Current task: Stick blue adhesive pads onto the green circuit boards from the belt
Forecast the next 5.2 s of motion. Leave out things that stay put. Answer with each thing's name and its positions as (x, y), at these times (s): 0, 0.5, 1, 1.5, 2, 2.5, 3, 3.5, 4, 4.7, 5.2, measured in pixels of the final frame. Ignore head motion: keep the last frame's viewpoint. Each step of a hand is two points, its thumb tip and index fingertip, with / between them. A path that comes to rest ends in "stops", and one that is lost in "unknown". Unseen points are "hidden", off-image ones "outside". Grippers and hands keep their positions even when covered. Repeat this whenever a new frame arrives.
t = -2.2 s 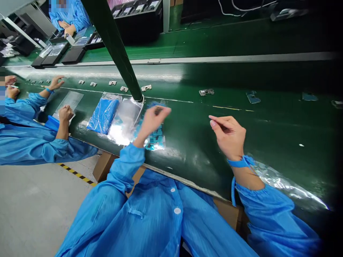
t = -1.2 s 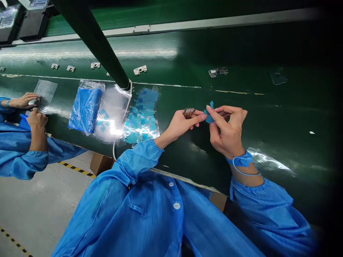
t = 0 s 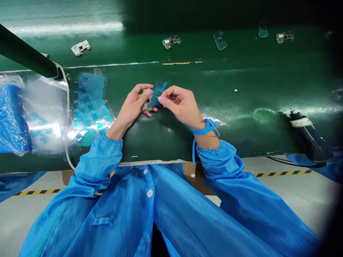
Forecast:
small circuit board: (147, 100) (152, 100) (153, 101) (153, 102) (153, 102) (153, 102) (154, 102) (160, 98) (163, 91) (153, 94) (203, 41)
blue adhesive pad: (158, 94) (154, 99) (152, 103) (152, 103) (152, 103) (152, 103) (154, 103) (159, 98) (163, 91) (153, 94) (202, 41)
left hand: (152, 89)/(153, 88) (151, 87)/(157, 86) (148, 84)/(159, 87) (149, 85)/(159, 87) (149, 84)/(159, 87) (148, 82)/(160, 87) (151, 86)/(160, 87) (160, 108)/(158, 84) (157, 105)/(153, 76) (155, 90)/(150, 78) (144, 87)/(143, 81)
right hand: (158, 101)/(161, 102) (156, 103)/(159, 104) (155, 105)/(159, 105) (155, 104)/(159, 106) (154, 104)/(159, 105) (153, 106)/(159, 105) (151, 106)/(159, 104) (157, 103)/(160, 106) (162, 96)/(161, 98) (155, 97)/(158, 101) (207, 90)/(208, 81)

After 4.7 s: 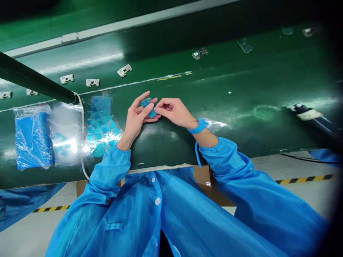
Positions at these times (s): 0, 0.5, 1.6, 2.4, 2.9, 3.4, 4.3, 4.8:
small circuit board: (148, 108) (178, 73) stops
small circuit board: (93, 83) (93, 83) (93, 83) (105, 66) (148, 112) (145, 114) (147, 109) (148, 115)
blue adhesive pad: (148, 108) (177, 73) stops
blue adhesive pad: hidden hidden hidden hidden hidden (158, 97) (155, 105) (153, 110)
left hand: (152, 104)/(148, 94) (143, 102)/(143, 97) (156, 146)/(157, 134) (116, 72)/(106, 69) (153, 104)/(153, 101) (156, 107)/(153, 102) (152, 105)/(151, 94) (148, 100)/(156, 98)
right hand: (153, 109)/(157, 112) (198, 98)/(199, 90) (162, 141)/(156, 132) (159, 158)/(153, 144) (162, 157)/(153, 154) (156, 103)/(161, 103) (158, 111)/(162, 112) (155, 117)/(161, 116)

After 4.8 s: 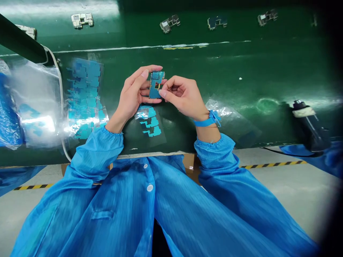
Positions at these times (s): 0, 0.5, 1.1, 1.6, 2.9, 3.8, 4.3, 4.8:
small circuit board: (156, 85) (157, 86) (156, 87) (157, 87) (159, 82) (156, 64) (193, 5) (193, 5)
small circuit board: (27, 31) (27, 31) (27, 31) (27, 31) (27, 31) (27, 31) (61, 33) (72, 33)
blue adhesive pad: (156, 85) (156, 87) (156, 87) (156, 87) (158, 82) (155, 64) (192, 5) (192, 5)
clear strip of blue pads: (150, 120) (150, 120) (150, 120) (150, 120) (150, 120) (150, 120) (150, 120) (142, 111)
left hand: (151, 70)/(160, 69) (151, 71)/(161, 71) (152, 71)/(161, 70) (152, 72)/(162, 71) (159, 81)/(158, 62) (150, 71)/(147, 62) (79, 38)/(73, 20) (83, 36)/(69, 29)
right hand: (159, 94)/(164, 95) (155, 96)/(166, 94) (159, 92)/(167, 92) (158, 94)/(166, 94) (163, 88)/(165, 91) (160, 69)/(165, 78) (159, 84)/(158, 79) (152, 130)/(146, 120)

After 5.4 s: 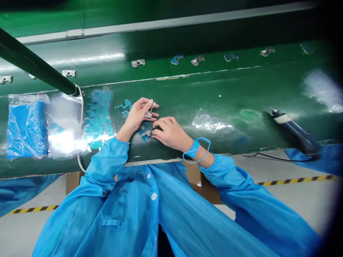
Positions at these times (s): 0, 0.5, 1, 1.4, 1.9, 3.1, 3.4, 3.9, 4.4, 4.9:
small circuit board: (150, 109) (146, 107) (145, 101) (149, 101) (150, 106) (150, 108) (150, 107) (152, 107) (155, 102) (154, 102)
blue adhesive pad: hidden (151, 94) (152, 95) (157, 93) (148, 106) (149, 108) (150, 108) (151, 107) (155, 101) (154, 102)
left hand: (156, 100)/(152, 105) (150, 98)/(154, 98) (157, 104)/(152, 106) (151, 103)/(150, 93) (149, 97)/(156, 98) (149, 98)/(156, 99) (149, 98)/(156, 99) (152, 100)/(157, 99) (155, 104)/(153, 94) (155, 103)/(153, 96)
right hand: (153, 133)/(155, 133) (157, 105)/(163, 105) (158, 103)/(161, 104) (160, 103)/(164, 105) (153, 113)/(158, 113) (154, 114)/(159, 113) (153, 113)/(159, 113) (153, 115)/(160, 113) (159, 104)/(159, 104) (153, 110)/(159, 113)

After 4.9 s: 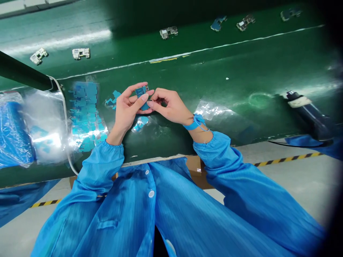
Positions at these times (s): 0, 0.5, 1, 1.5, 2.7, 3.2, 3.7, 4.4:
small circuit board: (143, 98) (127, 31) (146, 17) stops
small circuit board: (39, 56) (39, 56) (50, 50) hidden (125, 94) (125, 92) (135, 98) (137, 99)
blue adhesive pad: (142, 98) (127, 31) (145, 17) stops
blue adhesive pad: hidden hidden hidden hidden (142, 90) (145, 87) (138, 98) (139, 100)
clear strip of blue pads: (137, 121) (137, 121) (137, 121) (130, 116) (137, 122) stops
left hand: (147, 95)/(145, 85) (117, 79)/(121, 76) (55, 55)/(40, 45) unknown
right hand: (146, 104)/(154, 106) (134, 49)/(143, 63) (144, 116)/(139, 108) (139, 124)/(134, 116) (139, 100)/(146, 96) (145, 92)/(151, 95) (140, 104)/(146, 105) (140, 106)/(146, 106)

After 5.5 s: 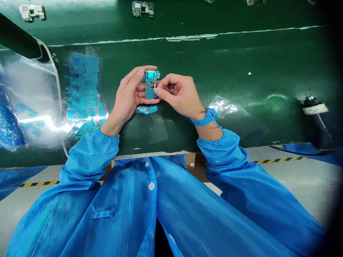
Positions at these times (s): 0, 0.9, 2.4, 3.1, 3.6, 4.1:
small circuit board: (152, 84) (151, 85) (147, 79) outside stops
blue adhesive pad: (151, 84) (150, 85) (147, 79) outside stops
clear strip of blue pads: (150, 113) (150, 113) (150, 113) (150, 113) (150, 113) (144, 104)
left hand: (146, 68)/(156, 70) (146, 68)/(156, 70) (146, 73)/(144, 57) outside unknown
right hand: (154, 92)/(158, 93) (153, 92)/(159, 94) (151, 82)/(156, 90) (150, 90)/(146, 84) (154, 108)/(151, 96) (146, 107)/(142, 99)

